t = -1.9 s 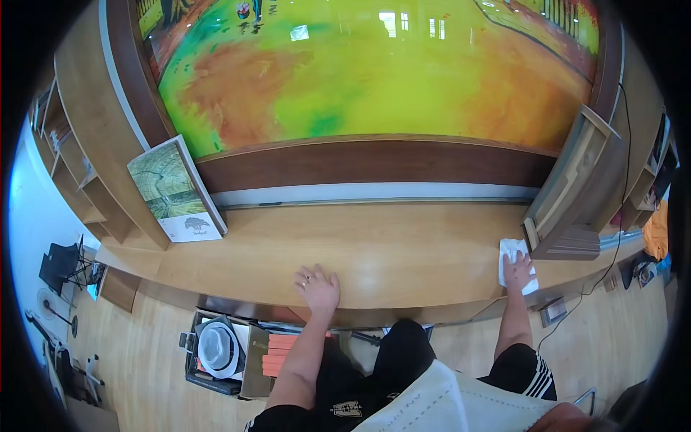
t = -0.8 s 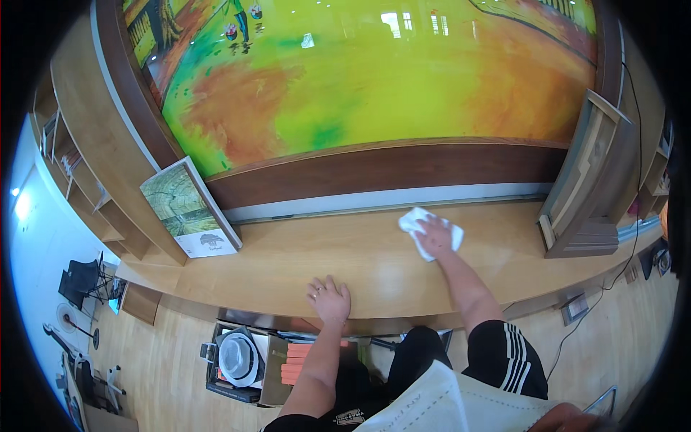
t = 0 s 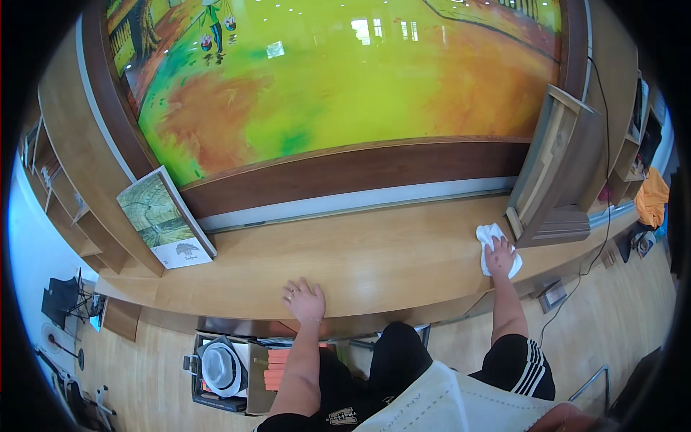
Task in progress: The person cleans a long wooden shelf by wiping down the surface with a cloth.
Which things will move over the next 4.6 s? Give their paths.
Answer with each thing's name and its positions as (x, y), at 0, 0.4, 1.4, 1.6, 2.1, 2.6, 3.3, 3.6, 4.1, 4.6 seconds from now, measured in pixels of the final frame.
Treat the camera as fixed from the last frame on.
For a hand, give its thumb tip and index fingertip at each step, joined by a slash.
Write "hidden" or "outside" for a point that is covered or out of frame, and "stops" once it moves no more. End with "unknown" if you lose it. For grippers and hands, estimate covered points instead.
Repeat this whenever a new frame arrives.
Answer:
white cloth: (498, 249) (447, 260) (499, 261) (502, 260) (433, 269) (383, 288) (495, 260) (368, 273) (410, 259) (494, 246)
right hand: (487, 248)/(495, 237) (431, 261)/(442, 247) (484, 260)/(493, 248) (490, 257)/(501, 247) (415, 271)/(426, 255) (367, 297)/(369, 278) (476, 256)/(489, 246) (351, 280)/(357, 262) (397, 264)/(400, 248) (482, 246)/(491, 234)

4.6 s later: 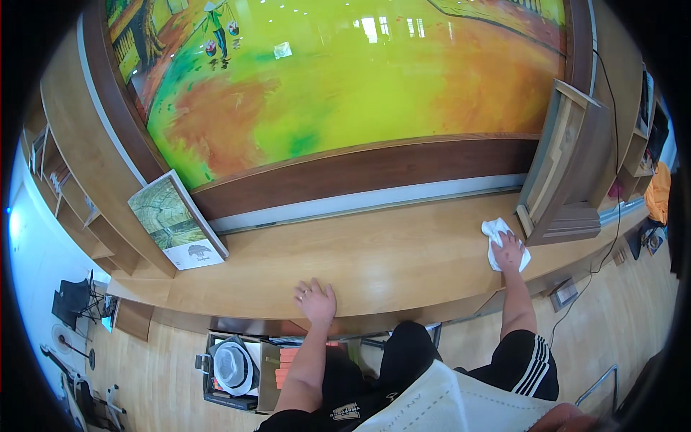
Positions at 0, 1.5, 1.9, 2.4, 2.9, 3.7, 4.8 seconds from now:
white cloth: (504, 244) (468, 244) (492, 254) (375, 274) (372, 281) (324, 268) (418, 271)
left hand: (328, 285)/(311, 278) (331, 284)/(315, 277) (329, 284)/(313, 277) (329, 284)/(312, 277) (385, 276)/(362, 258) (356, 270)/(344, 257) (448, 286)/(443, 270)
right hand: (492, 244)/(501, 232) (456, 245)/(462, 232) (479, 250)/(492, 241) (359, 274)/(368, 258) (460, 260)/(471, 249) stops

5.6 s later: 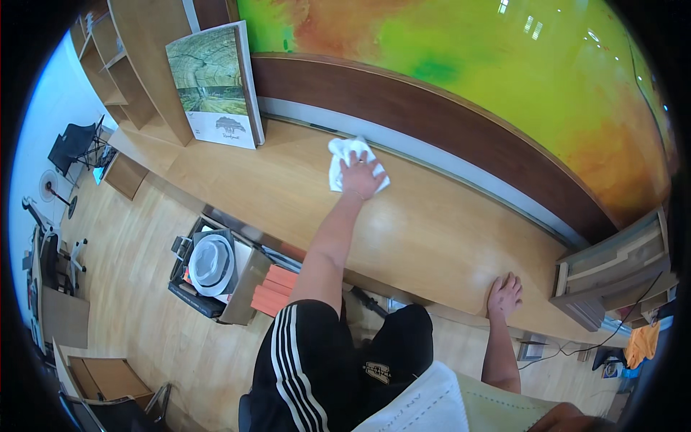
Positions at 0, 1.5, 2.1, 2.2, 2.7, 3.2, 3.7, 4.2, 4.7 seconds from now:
white cloth: (355, 165) (381, 220) (437, 258) (415, 242) (312, 210) (296, 208) (432, 257) (372, 230) (290, 204)
left hand: (385, 176)/(378, 162) (409, 239)/(404, 217) (454, 286)/(458, 264) (434, 268)/(434, 246) (342, 218)/(333, 199) (328, 205)/(313, 190) (450, 281)/(450, 257) (399, 252)/(394, 229) (321, 198)/(298, 181)

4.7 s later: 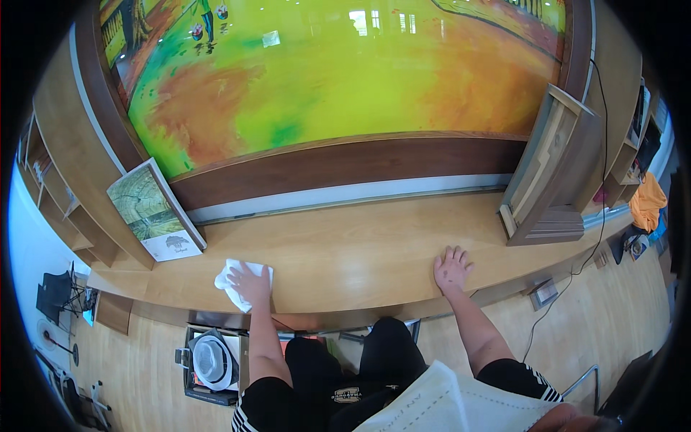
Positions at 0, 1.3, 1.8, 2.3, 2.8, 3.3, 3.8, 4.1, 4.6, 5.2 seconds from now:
white cloth: (244, 283) (341, 241) (236, 279) (296, 282) (370, 276) (334, 285) (438, 262) (499, 259) (522, 255) (522, 259)
left hand: (265, 268)/(243, 263) (368, 248)/(355, 232) (258, 269)/(242, 264) (327, 279)/(306, 266) (349, 266)/(339, 259) (295, 279)/(283, 274) (294, 280)/(283, 274) (290, 280)/(278, 273) stops

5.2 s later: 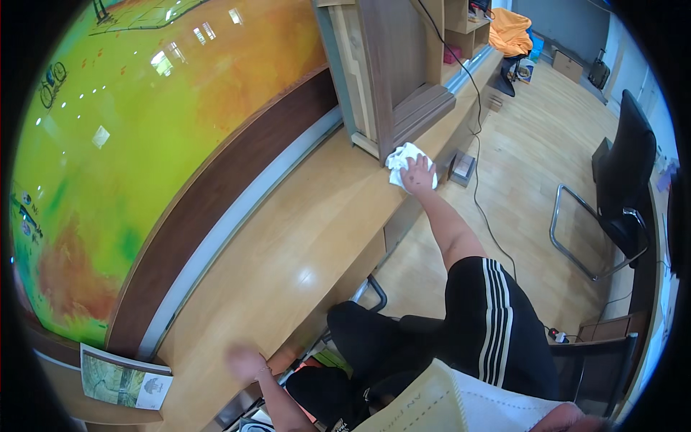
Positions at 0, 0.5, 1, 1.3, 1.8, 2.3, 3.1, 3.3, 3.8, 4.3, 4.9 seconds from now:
white cloth: (410, 165) (372, 204) (364, 196) (348, 183) (331, 176) (253, 260) (325, 234) (331, 230) (318, 221) (332, 227) (332, 228)
left hand: (239, 345)/(228, 348) (241, 345)/(229, 346) (243, 348)/(229, 347) (243, 353)/(230, 352) (248, 352)/(237, 349) (247, 344)/(236, 342) (245, 344)/(240, 341) (248, 342)/(242, 340) outside outside outside
right hand: (401, 169)/(409, 157) (359, 226)/(370, 198) (348, 214)/(355, 188) (331, 200)/(338, 176) (316, 187)/(322, 166) (248, 276)/(241, 256) (321, 243)/(311, 230) (326, 236)/(319, 220) stops

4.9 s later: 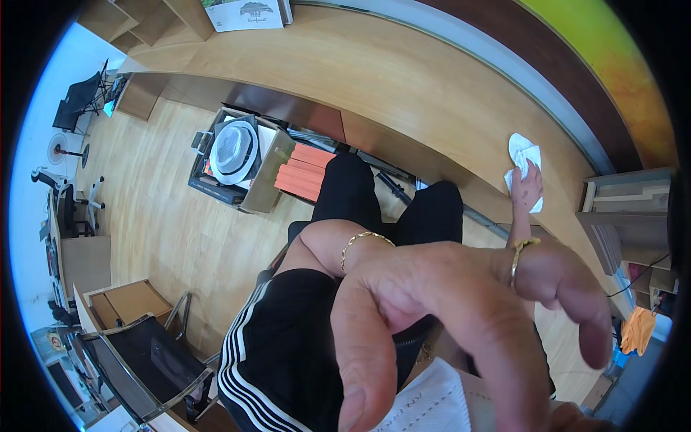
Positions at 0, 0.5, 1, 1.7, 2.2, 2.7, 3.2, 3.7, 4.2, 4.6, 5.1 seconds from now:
white cloth: (525, 172) hidden hidden (527, 175) (523, 171) (447, 130) (488, 160) (558, 210) (488, 110) (471, 142) (562, 206)
left hand: (516, 383)/(526, 416) (502, 404)/outside (481, 380)/(520, 415) (516, 185)/(549, 150) (401, 91)/(386, 80) (396, 99)/(387, 87) stops

